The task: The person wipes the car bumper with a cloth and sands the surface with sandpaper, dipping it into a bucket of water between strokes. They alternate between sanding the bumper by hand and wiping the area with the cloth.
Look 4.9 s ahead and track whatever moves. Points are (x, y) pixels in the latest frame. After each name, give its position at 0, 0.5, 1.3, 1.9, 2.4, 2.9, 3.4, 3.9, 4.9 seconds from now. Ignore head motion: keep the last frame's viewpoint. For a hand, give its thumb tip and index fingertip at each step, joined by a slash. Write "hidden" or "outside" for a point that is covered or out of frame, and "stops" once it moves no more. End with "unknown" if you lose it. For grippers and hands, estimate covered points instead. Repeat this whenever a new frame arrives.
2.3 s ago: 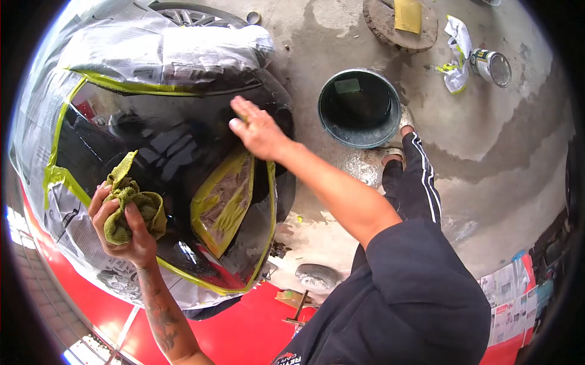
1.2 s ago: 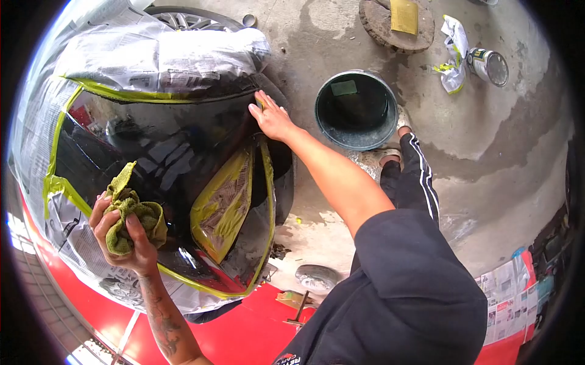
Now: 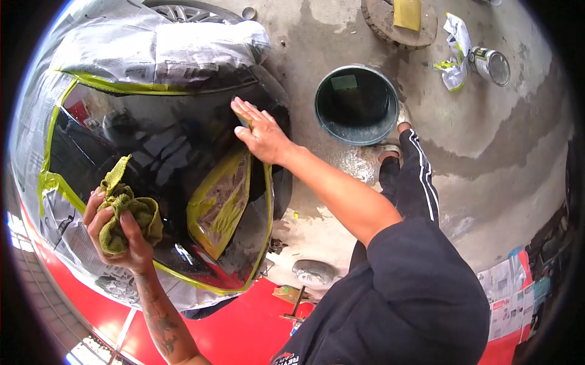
small sandpaper pad: (243, 120) (264, 97) (259, 96) (220, 130) (223, 107) (214, 129) (230, 110) (244, 114) (276, 118)
right hand: (241, 130)/(240, 104) (255, 103)/(262, 89) (251, 102)/(257, 86) (221, 152)/(213, 124) (212, 133)/(209, 104) (208, 159)/(199, 125) (230, 125)/(220, 98) (237, 116)/(242, 97) (263, 119)/(270, 103)

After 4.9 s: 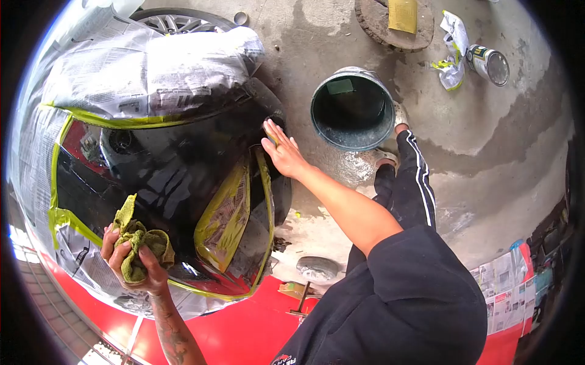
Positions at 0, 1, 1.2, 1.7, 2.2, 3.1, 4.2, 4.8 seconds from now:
small sandpaper pad: (271, 135) (257, 115) (265, 129) (239, 146) (270, 136) (243, 141) (245, 133) (274, 131)
right hand: (259, 138)/(265, 120) (249, 122)/(255, 104) (256, 134)/(260, 114) (239, 157)/(235, 129) (260, 147)/(256, 123) (239, 159)/(234, 129) (237, 137)/(241, 114) (262, 133)/(268, 117)

